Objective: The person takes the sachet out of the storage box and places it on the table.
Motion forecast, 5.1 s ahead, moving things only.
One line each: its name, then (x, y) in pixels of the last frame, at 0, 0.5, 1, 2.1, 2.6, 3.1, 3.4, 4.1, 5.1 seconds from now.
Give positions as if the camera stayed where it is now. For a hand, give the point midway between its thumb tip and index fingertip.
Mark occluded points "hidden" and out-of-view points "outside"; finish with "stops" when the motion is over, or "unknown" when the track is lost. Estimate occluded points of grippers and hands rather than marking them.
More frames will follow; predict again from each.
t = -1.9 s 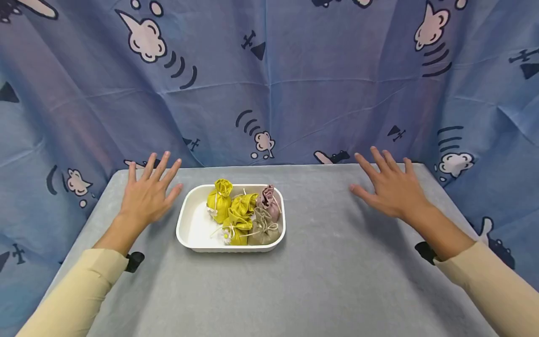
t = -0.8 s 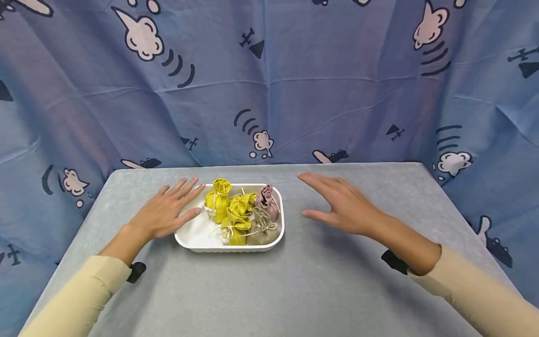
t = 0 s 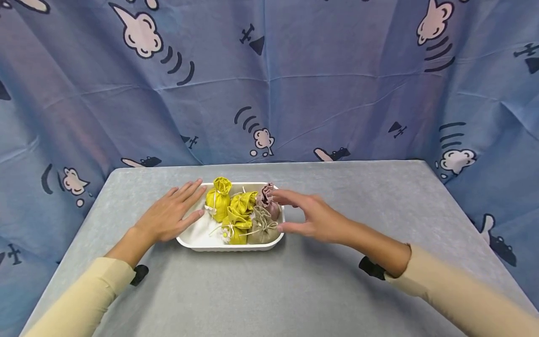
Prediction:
olive-beige drawstring sachet: (264, 227) (264, 227) (264, 227) (260, 227) (263, 219) (271, 203) (284, 192) (311, 181) (316, 190)
right hand: (283, 211) (275, 216) (268, 218) (266, 214) (270, 205) (282, 188) (297, 176) (323, 167) (331, 176)

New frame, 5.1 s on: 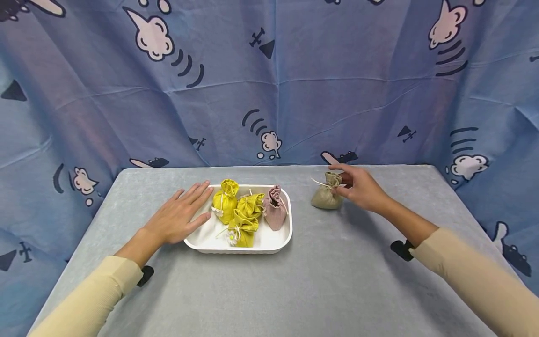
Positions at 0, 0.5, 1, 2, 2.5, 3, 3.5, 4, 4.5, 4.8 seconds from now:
pink drawstring sachet: (275, 210) (275, 210) (275, 210) (275, 210) (274, 210) (273, 211) (273, 211) (275, 208) (289, 189) (299, 184)
right hand: (339, 180) (334, 176) (311, 180) (282, 195) (278, 199) (276, 197) (276, 195) (280, 189) (296, 170) (306, 165)

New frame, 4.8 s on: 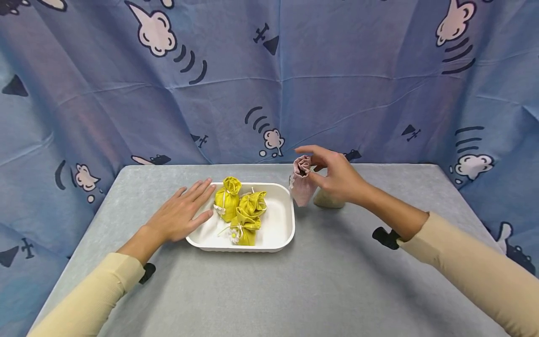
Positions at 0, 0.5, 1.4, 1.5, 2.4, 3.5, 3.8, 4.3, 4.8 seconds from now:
pink drawstring sachet: (302, 183) (306, 185) (303, 200) (303, 200) hidden (308, 200) stops
right hand: (310, 163) (314, 167) (309, 181) (309, 181) (282, 192) (255, 217) (250, 221) (242, 224) (244, 224)

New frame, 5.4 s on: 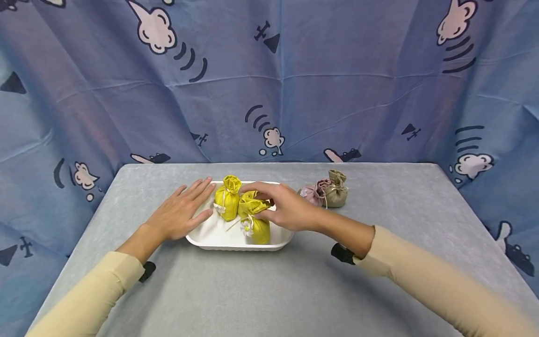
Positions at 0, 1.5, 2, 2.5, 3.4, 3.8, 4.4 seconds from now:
yellow drawstring sachet: (256, 222) (328, 211) (340, 217) (346, 219) (352, 209) stops
right hand: (256, 204) (333, 194) (346, 200) (352, 202) (319, 197) (300, 197) (278, 197)

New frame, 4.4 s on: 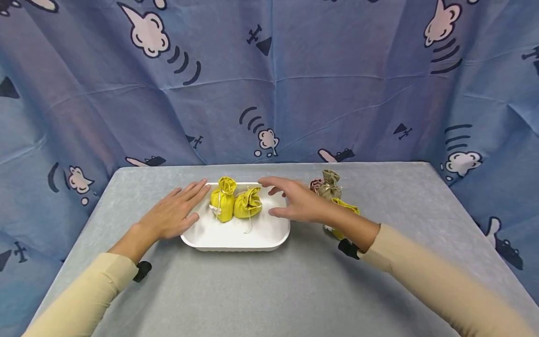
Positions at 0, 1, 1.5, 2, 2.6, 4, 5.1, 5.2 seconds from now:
yellow drawstring sachet: (248, 204) (248, 204) (248, 204) (244, 204) (243, 205) (248, 203) (287, 194) (293, 198)
right hand: (272, 197) (258, 197) (250, 194) (249, 199) (246, 203) (250, 196) (294, 185) (299, 188)

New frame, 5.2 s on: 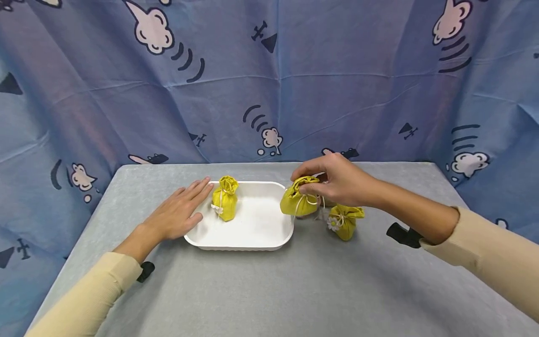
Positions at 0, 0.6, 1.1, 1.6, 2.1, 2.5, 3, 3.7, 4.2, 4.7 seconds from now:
yellow drawstring sachet: (300, 198) (317, 218) (315, 222) (316, 224) (311, 227) (311, 227) (311, 227) (311, 227) hidden hidden
right hand: (304, 188) (320, 206) (320, 212) (320, 211) (312, 194) (287, 186) (259, 180) (237, 178) (233, 180) (231, 187)

